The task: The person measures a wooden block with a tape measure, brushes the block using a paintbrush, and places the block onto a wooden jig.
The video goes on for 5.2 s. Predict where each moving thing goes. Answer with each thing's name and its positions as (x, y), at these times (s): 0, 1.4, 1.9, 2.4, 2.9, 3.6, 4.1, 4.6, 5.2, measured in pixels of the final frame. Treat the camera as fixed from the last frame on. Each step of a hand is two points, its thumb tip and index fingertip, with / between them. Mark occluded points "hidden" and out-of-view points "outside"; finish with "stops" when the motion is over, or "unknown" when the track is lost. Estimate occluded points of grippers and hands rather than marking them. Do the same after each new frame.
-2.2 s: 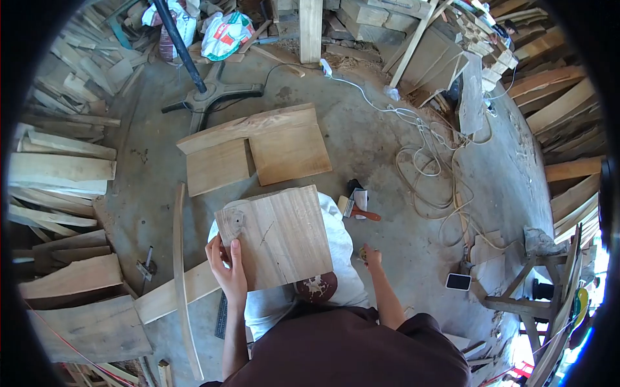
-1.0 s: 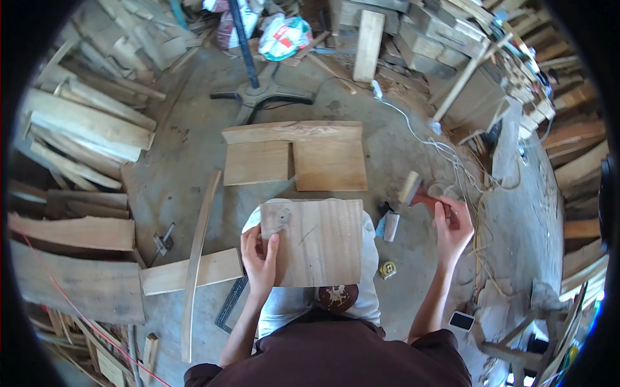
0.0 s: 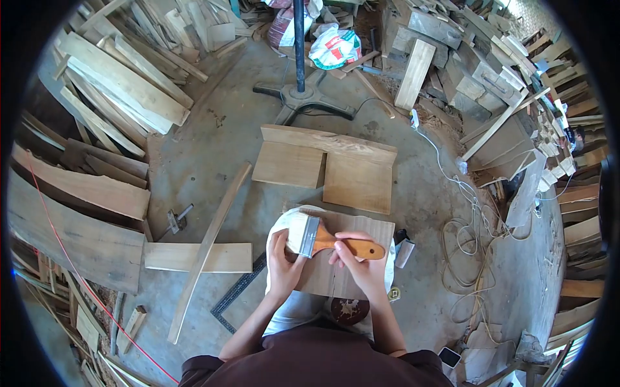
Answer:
paintbrush with orange wooden handle: (331, 241) (335, 253) (439, 263) (356, 302) (313, 271) (343, 291) (318, 290) (240, 257) (357, 274)
left hand: (306, 252)/(292, 232) (282, 237)/(292, 231) (292, 237)/(291, 226) (371, 298)/(382, 266) (328, 270)/(324, 244) (358, 289)/(354, 260) (335, 289)/(333, 265) (260, 250)/(248, 229) (369, 271)/(368, 247)
right hand: (338, 247)/(338, 236) (344, 259)/(345, 251) (441, 262)/(444, 260) (340, 316)/(347, 302) (346, 310)/(353, 296) (408, 273)/(401, 255) stops

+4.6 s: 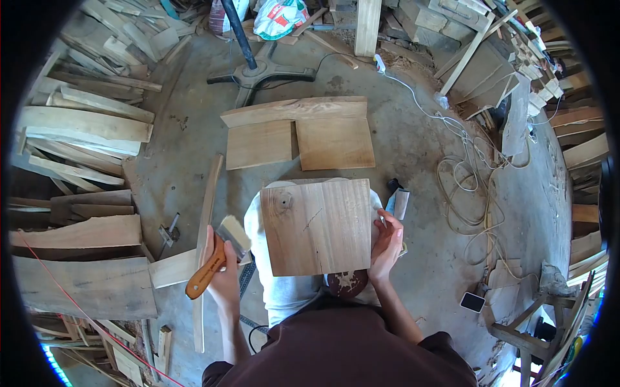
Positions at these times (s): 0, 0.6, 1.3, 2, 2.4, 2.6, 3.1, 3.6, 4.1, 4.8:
paintbrush with orange wooden handle: (219, 255) (340, 245) (295, 221) (230, 229) (288, 210) (358, 216) (230, 223) (341, 238) (260, 250) (344, 269)
left hand: (231, 245)/(214, 227) (350, 240)/(341, 213) (314, 217)/(293, 188) (241, 218)/(226, 202) (306, 203)/(285, 175) (373, 214)/(362, 183) (241, 212)/(225, 195) (350, 236)/(339, 205) (264, 242)/(250, 223) (352, 263)/(349, 237)

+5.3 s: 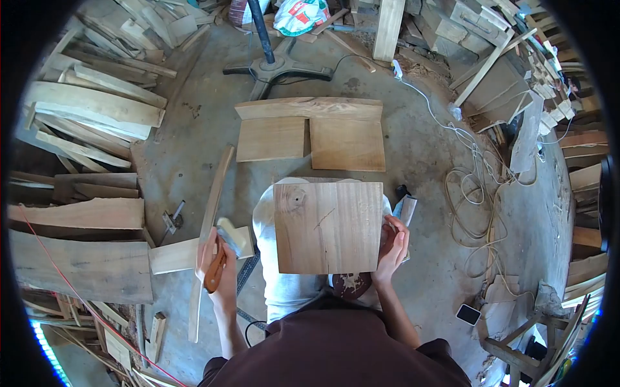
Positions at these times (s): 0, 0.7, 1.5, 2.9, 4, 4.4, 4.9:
paintbrush with orange wooden handle: (222, 254) (339, 272) (284, 226) (362, 223) (284, 217) (343, 224) (235, 218)
left hand: (226, 247)/(218, 232) (350, 270)/(352, 245) (295, 224)/(286, 199) (369, 221)/(364, 194) (289, 219)/(273, 191) (346, 225)/(341, 199) (238, 212)/(225, 195)

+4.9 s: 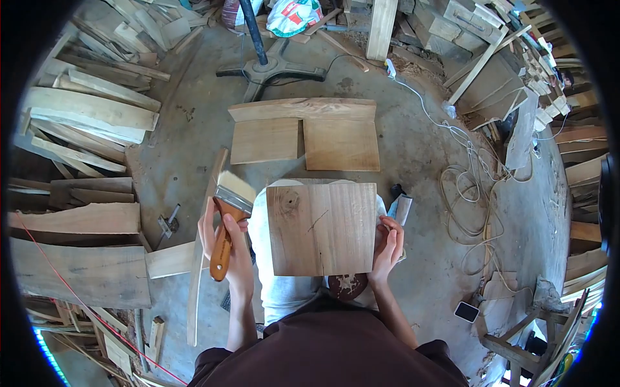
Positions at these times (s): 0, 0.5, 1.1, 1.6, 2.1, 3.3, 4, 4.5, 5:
paintbrush with orange wooden handle: (229, 223) (361, 218) (223, 232) (346, 245) (224, 242) (222, 244) (351, 265) (231, 257) (292, 252)
left hand: (231, 216)/(217, 199) (369, 218)/(363, 190) (227, 227)/(217, 211) (349, 242)/(349, 219) (221, 236)/(215, 222) (219, 239)/(211, 222) (351, 267)/(354, 243) (231, 248)/(225, 232) (290, 257)/(283, 233)

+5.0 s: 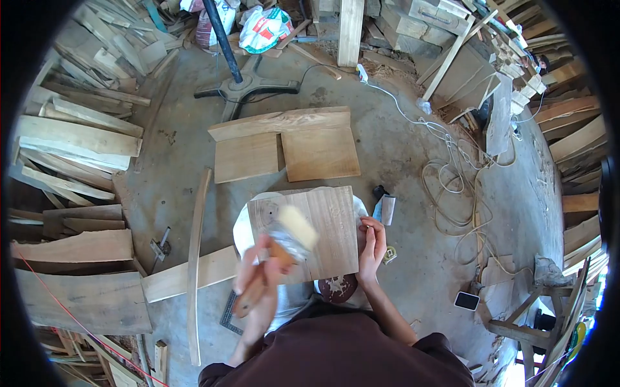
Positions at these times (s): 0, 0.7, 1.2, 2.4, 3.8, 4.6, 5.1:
paintbrush with orange wooden handle: (276, 258) (204, 283) (341, 279) (223, 213) (271, 221) (180, 235) (239, 220)
left hand: (275, 264)/(265, 241) (207, 281)/(198, 265) (342, 282)/(348, 263) (205, 207)/(213, 189) (260, 211)/(274, 198) (176, 230)/(179, 215) (224, 216)/(238, 203)
right hand: (372, 228)/(364, 222) (371, 227)/(363, 223) (372, 228)/(365, 223) (340, 217)/(349, 205) (337, 247)/(329, 233) stops

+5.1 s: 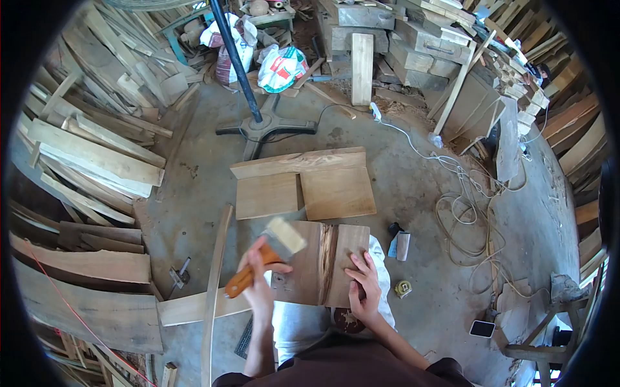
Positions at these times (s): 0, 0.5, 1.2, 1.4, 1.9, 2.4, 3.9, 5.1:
paintbrush with orange wooden handle: (264, 256) (266, 283) (223, 294) (298, 298) (210, 307) (247, 300) (356, 295) (371, 216)
left hand: (252, 252)/(263, 241) (250, 282)/(261, 270) (214, 291)/(224, 282) (292, 289)/(303, 285) (202, 300)/(213, 295) (237, 292)/(248, 288) (293, 270)/(271, 255) (291, 270)/(270, 256)
right hand: (354, 283)/(348, 272) (354, 282)/(347, 272) (355, 282)/(348, 273) (355, 283)/(348, 272) (355, 283)/(348, 271) (355, 283)/(348, 272) (377, 288)/(370, 284) (385, 212)/(383, 204)

